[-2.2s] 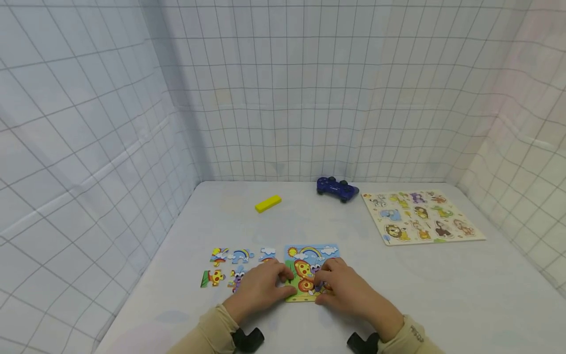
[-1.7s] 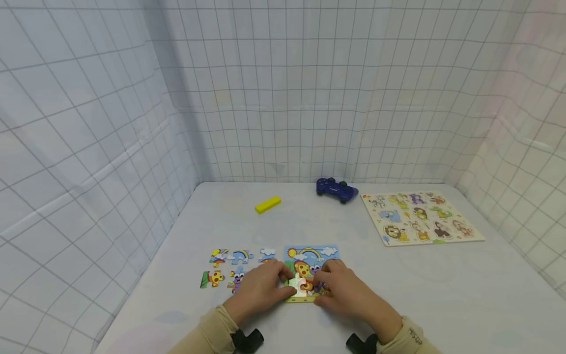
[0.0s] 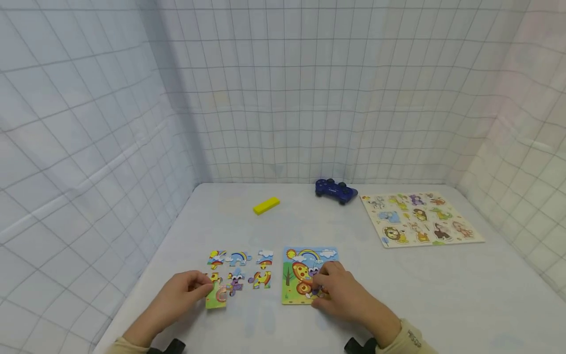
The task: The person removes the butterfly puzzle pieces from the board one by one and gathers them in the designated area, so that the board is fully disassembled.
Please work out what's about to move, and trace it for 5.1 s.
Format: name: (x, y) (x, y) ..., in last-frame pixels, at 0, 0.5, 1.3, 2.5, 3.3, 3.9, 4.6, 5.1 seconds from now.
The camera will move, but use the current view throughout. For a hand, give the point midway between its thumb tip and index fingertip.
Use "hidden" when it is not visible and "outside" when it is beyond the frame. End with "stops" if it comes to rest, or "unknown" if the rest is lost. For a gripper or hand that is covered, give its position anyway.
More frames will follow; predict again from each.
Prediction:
green corner puzzle piece with red arc: (217, 297) (202, 309) (206, 312) (202, 309) stops
puzzle piece with purple butterfly body: (310, 292) (310, 292) (310, 292) (310, 292) (312, 290) (313, 290) (304, 273) (302, 273)
left hand: (207, 287) (193, 301) (209, 295) (298, 290) (297, 285) (300, 282) (289, 265) (286, 264)
right hand: (303, 298) (303, 298) (303, 298) (314, 295) (319, 287) stops

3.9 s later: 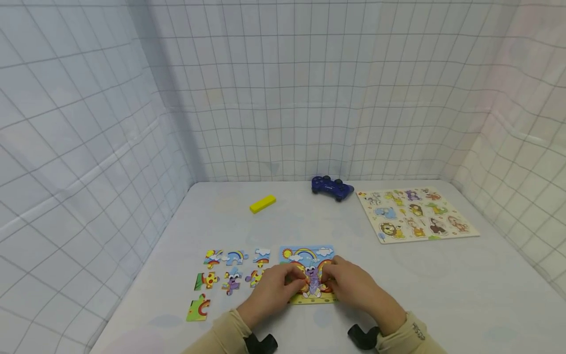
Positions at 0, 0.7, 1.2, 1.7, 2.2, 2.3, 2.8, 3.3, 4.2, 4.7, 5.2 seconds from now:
puzzle piece with purple butterfly body: (310, 288) (301, 271) (299, 271) (252, 282) (228, 306) stops
left hand: (297, 280) (285, 263) (282, 263) (241, 274) (216, 298) (216, 299) (216, 298) (216, 296) (310, 287) stops
right hand: (316, 283) (316, 284) (315, 285) (312, 286) (312, 286) (312, 286) (312, 286) (313, 287) (316, 281) (317, 256) (317, 257)

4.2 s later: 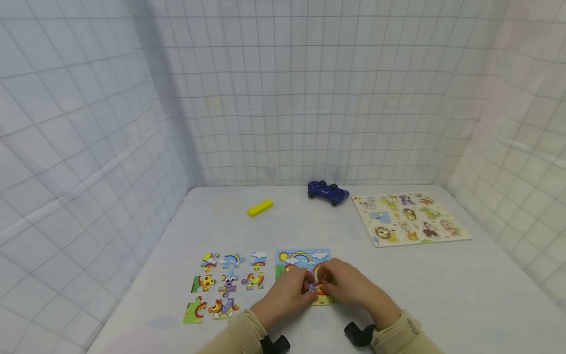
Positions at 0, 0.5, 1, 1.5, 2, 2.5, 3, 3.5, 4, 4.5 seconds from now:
corner puzzle piece with orange wing circle: (322, 293) (322, 293) (322, 290) (323, 289) (321, 288) (290, 261) (267, 267) (255, 301) (252, 304) hidden
left hand: (306, 288) (308, 288) (307, 285) (310, 283) (308, 280) (275, 258) (255, 263) (245, 295) (242, 300) unknown
right hand: (312, 282) (312, 258) stops

